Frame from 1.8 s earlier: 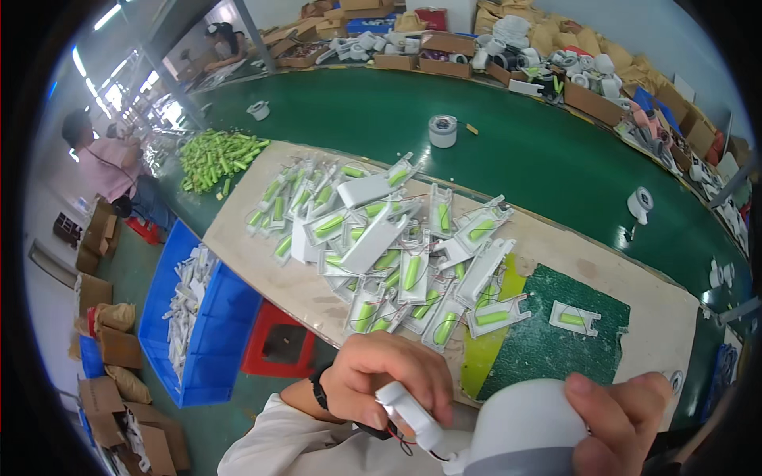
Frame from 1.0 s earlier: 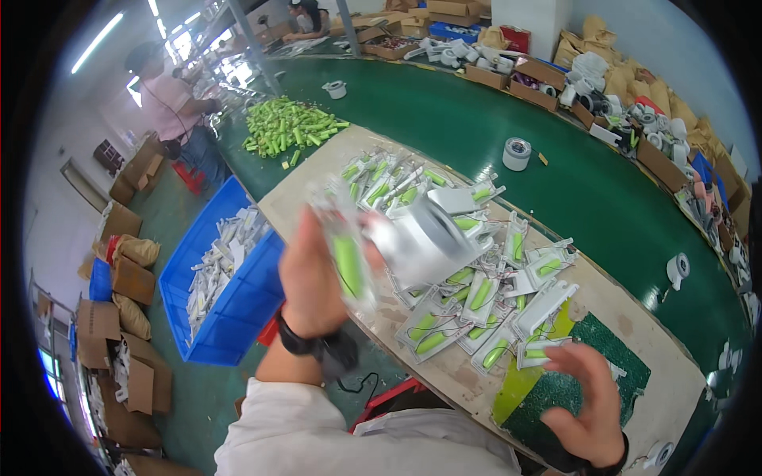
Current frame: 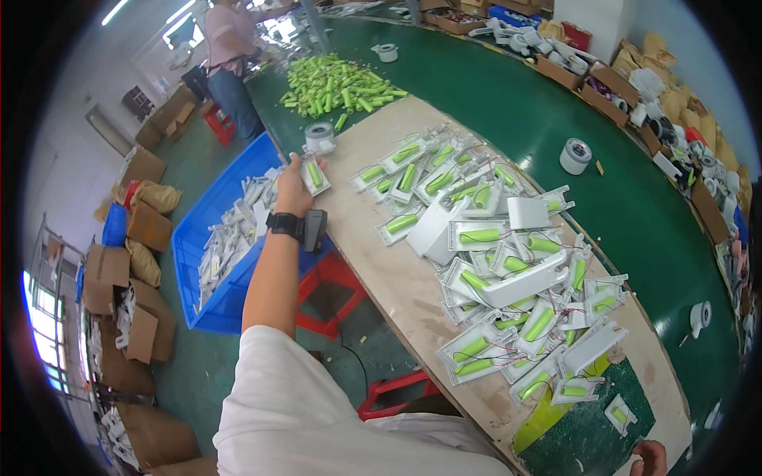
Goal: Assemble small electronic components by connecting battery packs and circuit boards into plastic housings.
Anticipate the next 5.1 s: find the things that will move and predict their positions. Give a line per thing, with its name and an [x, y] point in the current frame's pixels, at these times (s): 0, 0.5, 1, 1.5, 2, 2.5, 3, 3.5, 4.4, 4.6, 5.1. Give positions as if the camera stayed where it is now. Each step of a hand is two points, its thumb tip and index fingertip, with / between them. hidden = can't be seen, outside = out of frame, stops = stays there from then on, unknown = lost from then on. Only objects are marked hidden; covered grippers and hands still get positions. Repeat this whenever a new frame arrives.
white housing with green battery: [314, 175] [313, 175] [300, 165] [304, 162] [313, 161] [314, 160] hidden hidden hidden hidden hidden
white and gray fan head with circuit board: [576, 156] [576, 156] [576, 156] [576, 156] [576, 156] [576, 156] [576, 156] [527, 125] outside [543, 447] hidden
left hand: [294, 155]/[311, 156] [292, 159]/[310, 157] [279, 154]/[292, 153] [291, 141]/[284, 149] [307, 148]/[298, 150] [303, 150]/[298, 146] [351, 96]/[350, 92] [524, 125]/[531, 103] outside/[657, 449] outside/[575, 464] [588, 455]/[614, 444]
right hand: [638, 459]/[646, 443] [635, 461]/[643, 446] [629, 460]/[638, 444] [619, 472]/[628, 457] [616, 473]/[627, 455] [613, 475]/[622, 460] [611, 475]/[621, 459] outside unknown

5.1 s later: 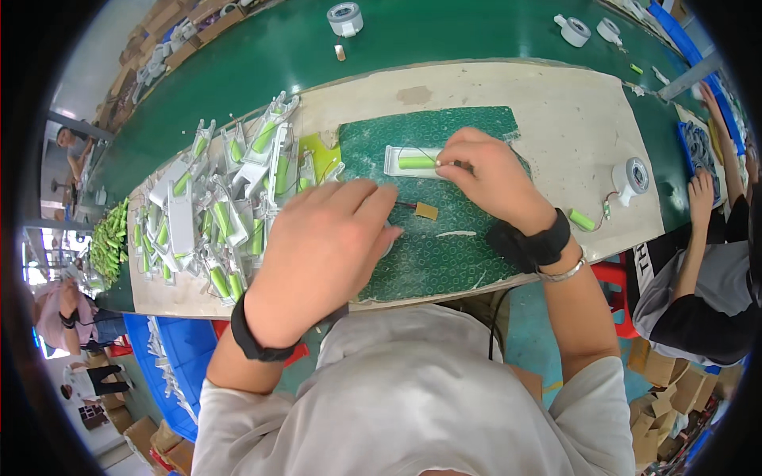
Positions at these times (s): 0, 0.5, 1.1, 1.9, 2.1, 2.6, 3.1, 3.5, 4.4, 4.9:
white and gray fan head with circuit board: hidden hidden [393, 248] [397, 241] [399, 239] [402, 234] [409, 229] [421, 223] [392, 123] outside
white housing with green battery: [417, 162] [478, 208] [429, 255] [427, 261] [428, 265] [448, 246] [436, 171] [421, 168] [374, 183] [328, 32]
left hand: [388, 234]/[392, 194] [425, 221]/[433, 208] [410, 207]/[420, 189] [417, 227]/[421, 214] [417, 230]/[420, 215] [420, 228]/[435, 200] [385, 170]/[404, 148] [356, 194]/[370, 158] [296, 278]/[340, 195] outside
right hand: [446, 170]/[444, 162] [492, 190]/[492, 179] [439, 212]/[440, 215] [441, 226]/[443, 223] [440, 230]/[441, 229] [447, 215]/[456, 197] [414, 253]/[431, 198] [421, 263]/[438, 199] [554, 323]/[596, 132] [376, 29]/outside

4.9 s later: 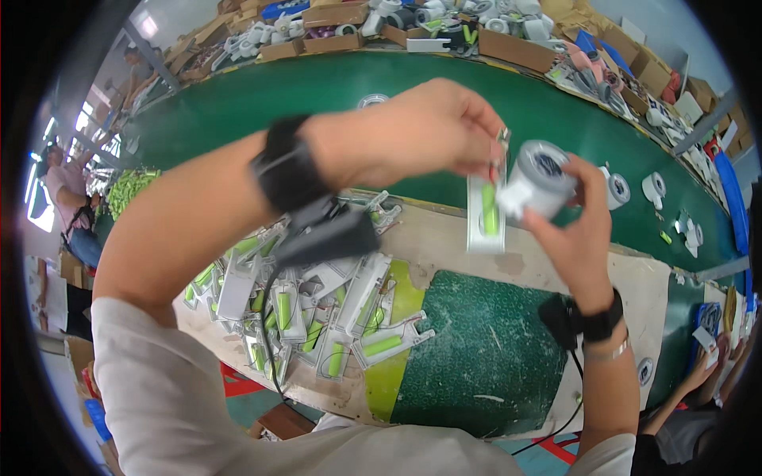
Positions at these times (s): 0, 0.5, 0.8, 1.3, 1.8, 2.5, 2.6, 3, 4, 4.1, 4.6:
white and gray fan head with circuit board: [542, 178] [513, 140] [468, 153] stops
white housing with green battery: [487, 205] [414, 156] stops
white and gray fan head with circuit board: [374, 102] [374, 102] [364, 123] [453, 265] [483, 352] [495, 392] [492, 392] [483, 391] [480, 408] [479, 410] [470, 408]
white housing with green battery: [355, 246] [355, 246] [355, 246] [443, 296] [541, 348] [518, 381] [515, 381] [505, 381] [512, 407] [510, 408] [513, 395]
left hand: [503, 154]/[506, 145] [368, 157]/[343, 158] [360, 120]/[357, 118] [337, 463]/[411, 288] [481, 464]/[478, 445] [506, 376]/[512, 367] [507, 387]/[514, 376] [479, 385]/[490, 371] [485, 405]/[493, 398] [482, 409]/[493, 402] [485, 403]/[500, 381]
right hand: [523, 211]/[564, 167] [512, 158]/[533, 134] [466, 204]/[468, 191] [410, 248]/[402, 212] [577, 306]/[568, 298] [533, 379]/[528, 376] [536, 384]/[536, 377] [504, 387]/[504, 382] [496, 416]/[501, 415] [495, 416]/[499, 417] [518, 396]/[524, 387]

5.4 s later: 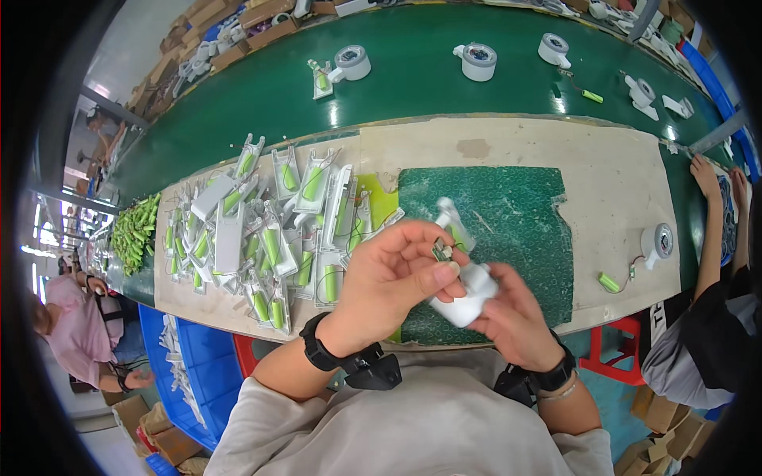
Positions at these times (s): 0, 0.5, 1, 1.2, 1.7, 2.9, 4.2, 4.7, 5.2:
white and gray fan head with circuit board: [464, 294] [538, 289] [565, 450] [554, 440] [451, 337] [360, 47] stops
white housing with green battery: [454, 226] [473, 255] [474, 349] [429, 342] hidden [330, 60] stops
white and gray fan head with circuit board: [479, 62] [479, 62] [479, 62] [479, 62] [479, 62] [424, 71] [422, 320] [435, 297] [447, 274]
white housing with green battery: [379, 250] [379, 250] [379, 250] [379, 250] [379, 250] [379, 250] [392, 250] [395, 249] [482, 222]
left hand: [448, 270]/[449, 238] [449, 316]/[463, 272] [441, 433]/[472, 398] [407, 455]/[457, 416] [355, 400]/[418, 304] [345, 37]/[343, 21] [409, 334]/[418, 316] [425, 326]/[437, 312] [436, 271]/[444, 253]
right hand: [485, 303]/[476, 268] [515, 350]/[577, 243] [602, 460]/[630, 427] [590, 457]/[644, 460] [565, 453]/outside [423, 81]/[429, 49] [413, 218]/[409, 215] [403, 209]/[400, 215] [486, 254]/[479, 243]

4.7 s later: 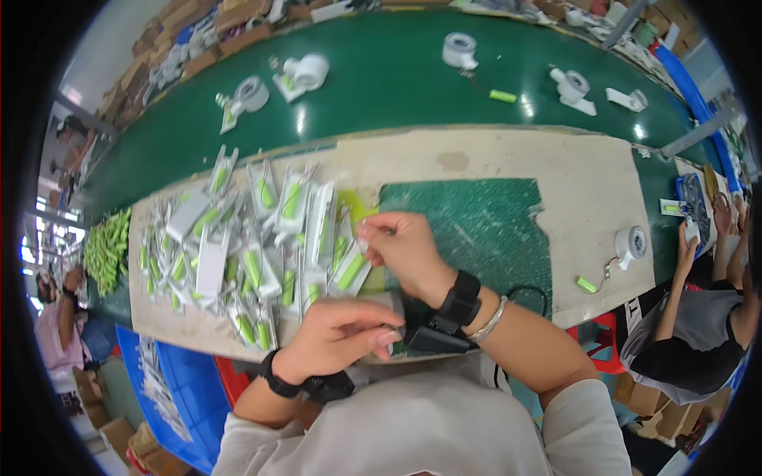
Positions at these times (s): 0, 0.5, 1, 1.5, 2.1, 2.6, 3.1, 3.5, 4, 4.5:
white and gray fan head with circuit board: [394, 310] [410, 287] [419, 269] [418, 289] [424, 294] [418, 288] [429, 311] [424, 314] [460, 311] [517, 372]
white housing with green battery: [354, 268] [430, 237] [432, 238] [434, 263] [448, 252] [449, 265] [442, 278] [428, 242] [406, 230] [392, 311]
left hand: [388, 338]/[397, 324] [392, 286]/[399, 268] [408, 271]/[416, 252] [413, 269]/[417, 252] [422, 275]/[427, 260] [421, 282]/[426, 267] [435, 291]/[442, 258] [358, 294]/[363, 232] [330, 301]/[335, 241] [332, 448]/[339, 361]
right hand: [359, 228]/[357, 235] [439, 265]/[430, 257] [443, 263]/[442, 262] [442, 272]/[443, 269] [456, 276]/[454, 270] [444, 294]/[441, 280] [464, 275]/[462, 264] [477, 281]/[444, 270] [454, 351]/[491, 266] [568, 404]/[618, 337]

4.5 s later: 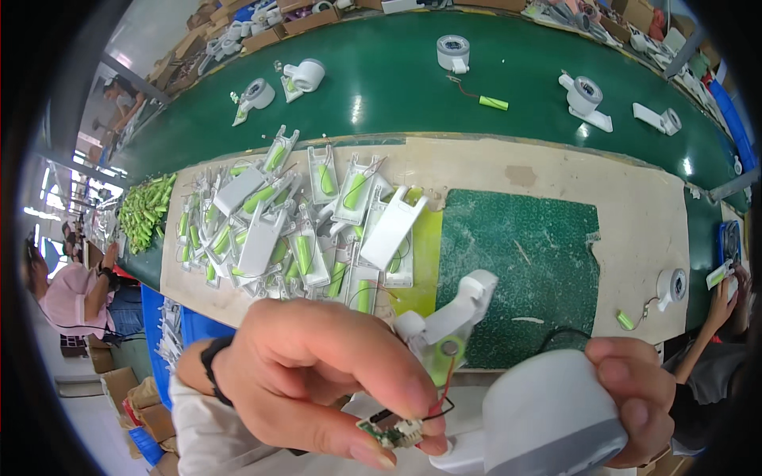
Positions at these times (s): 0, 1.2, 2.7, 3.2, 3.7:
white and gray fan head with circuit board: [550, 416] [397, 90] [351, 94] stops
white housing with green battery: [443, 333] [374, 63] [319, 104] stops
fan head with wired bare green battery: [452, 52] [452, 52] [544, 37] [671, 357] [439, 389]
left hand: [364, 463]/[398, 397] [364, 56]/[370, 47] [492, 239]/[489, 171] [530, 450]/[541, 418] [391, 467]/[405, 442]
right hand: [582, 449]/[643, 401] [397, 97]/[414, 67] [550, 97]/outside unknown

